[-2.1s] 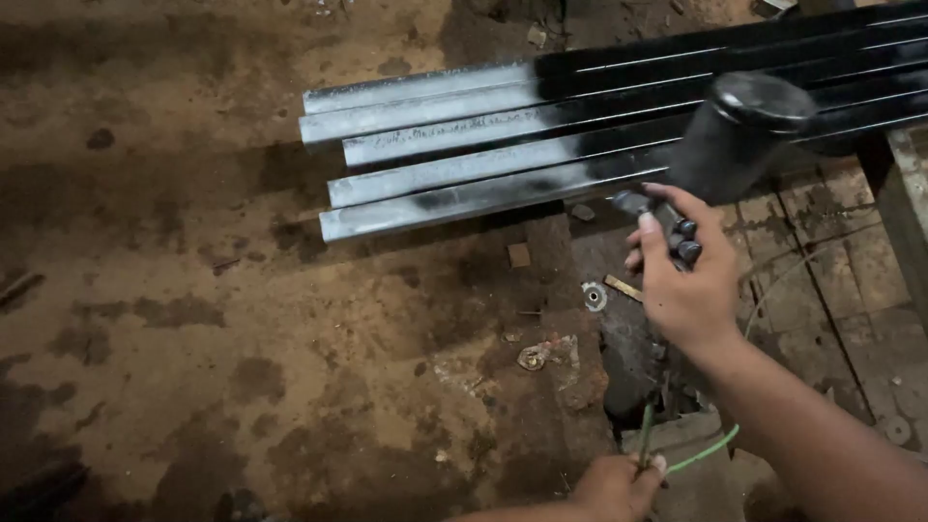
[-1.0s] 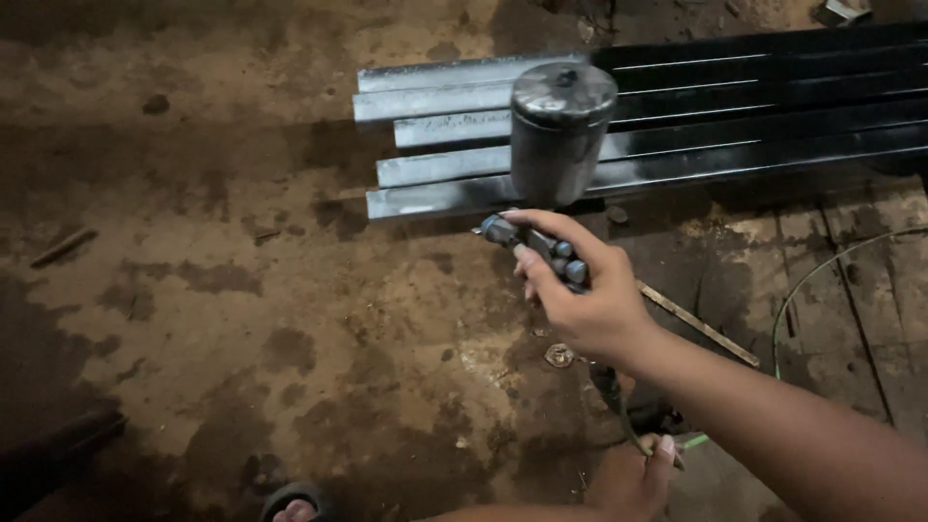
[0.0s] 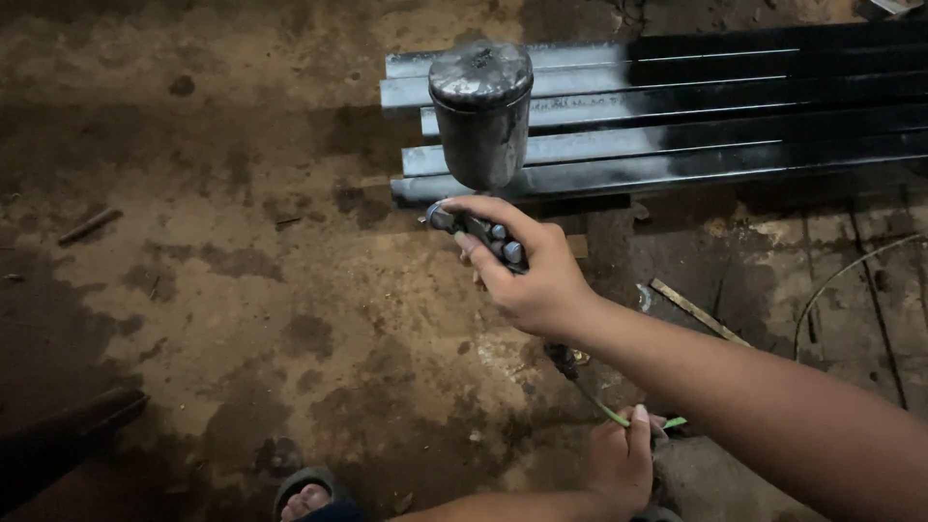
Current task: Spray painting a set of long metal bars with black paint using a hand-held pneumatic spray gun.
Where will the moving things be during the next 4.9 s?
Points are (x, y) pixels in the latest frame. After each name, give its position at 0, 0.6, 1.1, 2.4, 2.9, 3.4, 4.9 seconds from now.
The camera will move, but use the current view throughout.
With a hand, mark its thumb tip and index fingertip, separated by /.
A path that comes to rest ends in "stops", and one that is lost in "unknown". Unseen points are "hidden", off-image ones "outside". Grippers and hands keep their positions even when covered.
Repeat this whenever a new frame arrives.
metal spray gun with paint cup: (478, 229) (542, 222) (622, 220) (747, 206) (620, 224) (509, 224) (544, 196)
green air hose: (674, 422) (695, 434) (714, 452) (738, 474) (725, 458) (697, 428) (696, 427)
left hand: (637, 409)/(661, 429) (658, 422)/(677, 448) (679, 443)/(690, 481) (713, 462)/(700, 484) (699, 451)/(701, 474) (662, 415)/(683, 437) (658, 416)/(675, 433)
right hand: (462, 244)/(445, 209) (524, 231)/(511, 197) (603, 224)/(592, 190) (719, 212)/(725, 175) (598, 230)/(589, 195) (490, 238)/(470, 207) (527, 204)/(512, 174)

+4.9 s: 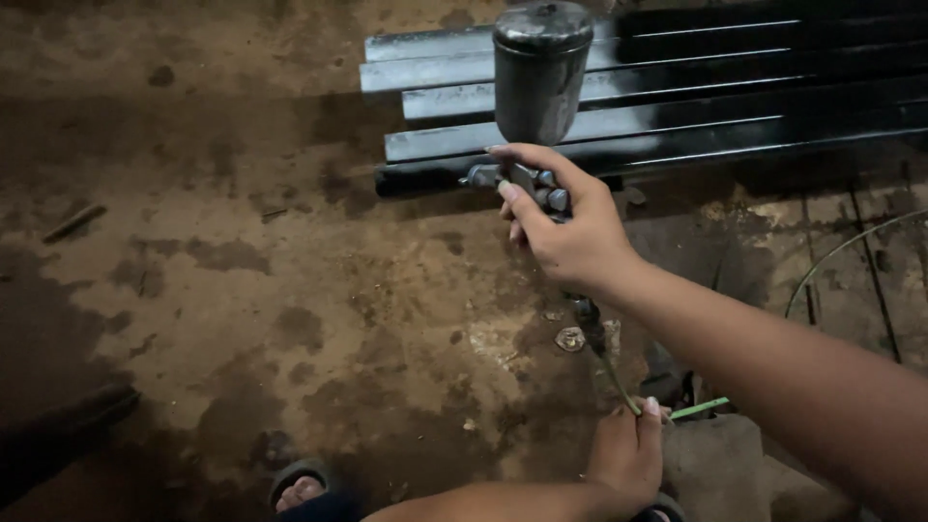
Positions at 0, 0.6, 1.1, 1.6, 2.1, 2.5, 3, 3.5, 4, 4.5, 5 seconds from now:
metal spray gun with paint cup: (523, 178) (638, 181) (730, 165) (770, 159) (714, 172) (721, 165) (767, 154) (689, 169) (620, 187) (538, 189) (439, 167)
green air hose: (687, 412) (730, 463) (738, 467) (743, 466) (745, 455) (744, 458) (736, 459) (730, 451) (722, 444) (711, 424) (661, 423)
left hand: (650, 402)/(667, 418) (693, 433)/(693, 474) (707, 433)/(685, 474) (717, 433)/(692, 472) (721, 434)/(691, 477) (714, 431)/(699, 471) (710, 424)/(692, 464) (705, 427)/(694, 468) (691, 422)/(699, 452) (675, 406)/(692, 424) (626, 402)/(619, 445)
right hand: (506, 187)/(490, 156) (611, 193)/(608, 151) (704, 165)/(709, 129) (740, 159)/(749, 123) (684, 181)/(684, 140) (692, 170)/(696, 132) (741, 154)/(754, 118) (661, 178)/(663, 138) (596, 195)/(591, 156) (516, 205)/(504, 163) (422, 181)/(398, 146)

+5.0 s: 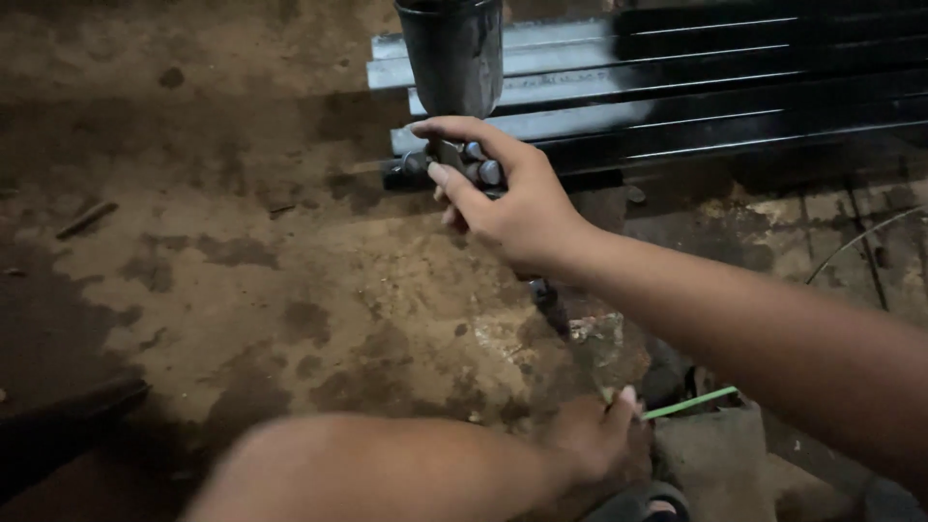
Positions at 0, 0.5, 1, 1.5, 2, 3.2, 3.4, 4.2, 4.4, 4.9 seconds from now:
metal spray gun with paint cup: (451, 155) (449, 158) (503, 158) (594, 141) (685, 128) (642, 135) (605, 134) (457, 129) (450, 129) (487, 132)
green air hose: (667, 410) (649, 390) (658, 401) (685, 410) (705, 413) (705, 387) (699, 379) (639, 354) (639, 354) (656, 368)
left hand: (633, 390)/(626, 433) (615, 377)/(632, 397) (627, 387)/(639, 417) (661, 391)/(653, 414) (687, 383)/(675, 424) (684, 372)/(667, 411) (675, 368)/(669, 396) (616, 326)/(612, 377) (612, 325)/(627, 361) (627, 333)/(650, 372)
right hand: (435, 168)/(411, 135) (433, 172)/(416, 135) (487, 166)/(473, 128) (574, 149)/(567, 111) (664, 132)/(663, 97) (620, 139)/(613, 104) (585, 141)/(573, 105) (441, 141)/(418, 106) (432, 144)/(409, 109) (471, 141)/(449, 115)

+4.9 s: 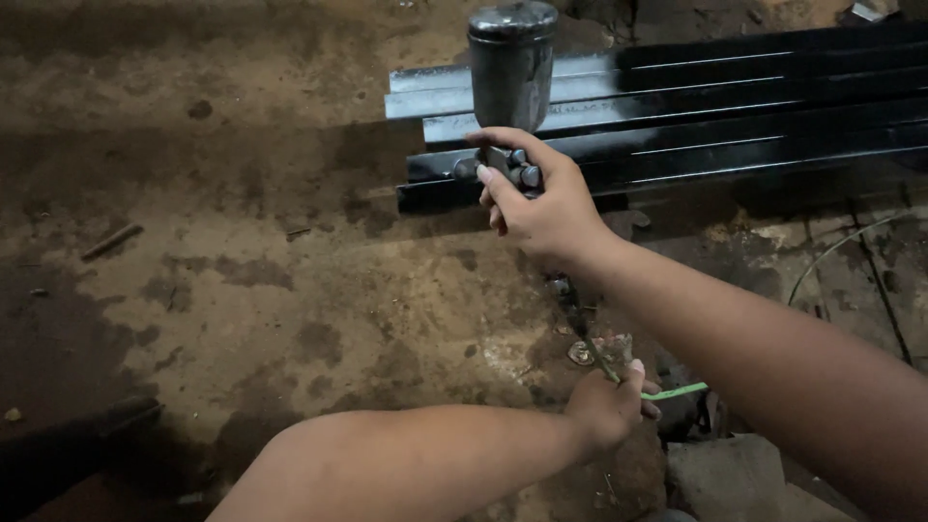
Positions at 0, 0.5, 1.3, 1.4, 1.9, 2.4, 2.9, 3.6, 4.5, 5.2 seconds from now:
metal spray gun with paint cup: (499, 161) (559, 158) (697, 145) (712, 139) (742, 133) (650, 147) (573, 154) (477, 151) (532, 142) (456, 146)
green air hose: (667, 393) (688, 417) (722, 441) (726, 442) (734, 444) (735, 431) (727, 416) (700, 382) (709, 402) (679, 374)
left hand: (637, 357)/(661, 397) (659, 380)/(671, 416) (707, 410)/(680, 414) (711, 407)/(693, 422) (725, 403)/(715, 433) (712, 411)/(685, 421) (691, 398)/(675, 439) (660, 373)/(683, 391) (663, 388)/(691, 410) (639, 364)/(663, 386)
right hand: (484, 169)/(463, 145) (546, 168)/(532, 136) (675, 151)/(677, 119) (691, 150)/(694, 111) (720, 137)/(728, 104) (627, 155)/(621, 126) (552, 167)/(538, 135) (462, 164)/(441, 131) (519, 157)/(504, 121) (443, 157)/(424, 126)

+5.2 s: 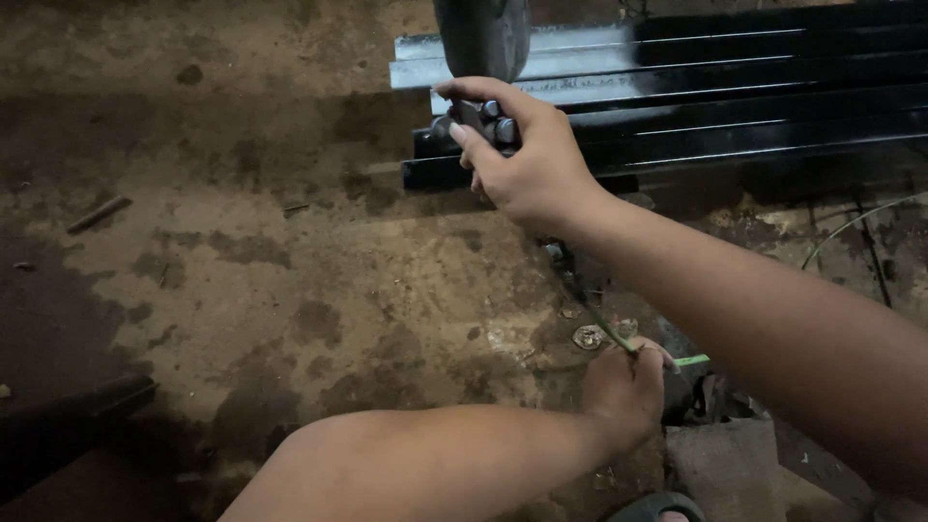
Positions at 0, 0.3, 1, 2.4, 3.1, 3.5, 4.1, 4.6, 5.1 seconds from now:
metal spray gun with paint cup: (471, 116) (467, 115) (576, 94) (735, 79) (807, 79) (738, 88) (648, 94) (586, 77) (602, 110)
green air hose: (689, 360) (686, 356) (717, 379) (775, 395) (799, 416) (788, 400) (768, 386) (745, 365) (748, 392)
left hand: (649, 350)/(671, 372) (646, 347)/(668, 371) (675, 361)/(672, 404) (756, 382)/(743, 365) (789, 402)/(764, 363) (777, 405)/(752, 373) (749, 393)/(727, 394) (736, 373)/(727, 369) (727, 394)/(732, 395)
right hand: (457, 128)/(437, 93) (450, 128)/(430, 93) (561, 104)/(547, 65) (717, 91)/(715, 52) (786, 85)/(788, 51) (715, 95)/(710, 62) (628, 104)/(619, 72) (566, 90)/(557, 61) (587, 124)/(574, 85)

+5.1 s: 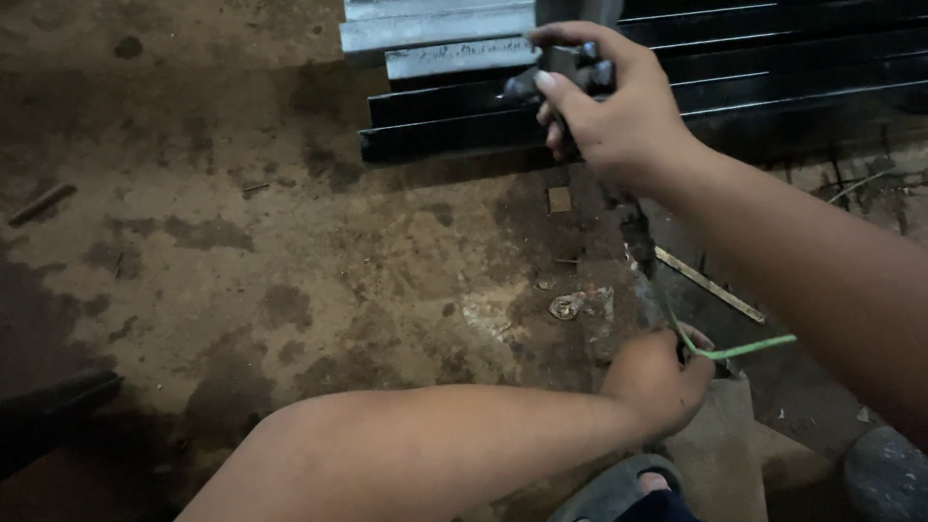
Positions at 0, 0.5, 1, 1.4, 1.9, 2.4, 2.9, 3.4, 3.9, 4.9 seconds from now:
metal spray gun with paint cup: (563, 64) (682, 64) (765, 64) (872, 28) outside (739, 91) (737, 63) (663, 71) (580, 82) (451, 93)
green air hose: (722, 354) (739, 381) (778, 351) (784, 339) (784, 301) (813, 167) (780, 206) (750, 290) (726, 283) (675, 271)
left hand: (701, 356)/(706, 358) (713, 381)/(720, 361) (673, 344)/(658, 346) (446, 284)/(435, 255) (220, 129)/(177, 126) (233, 152)/(205, 157) (210, 151)/(192, 158) (199, 155)/(174, 158) (214, 148)/(189, 152) (219, 145)/(200, 146)
right hand: (547, 80)/(532, 37) (658, 77)/(654, 34) (743, 71)/(744, 33) (848, 31)/outside outside (718, 94)/(723, 59) (716, 60)/(728, 26) (642, 73)/(650, 36) (558, 88)/(564, 44) (434, 103)/(425, 57)

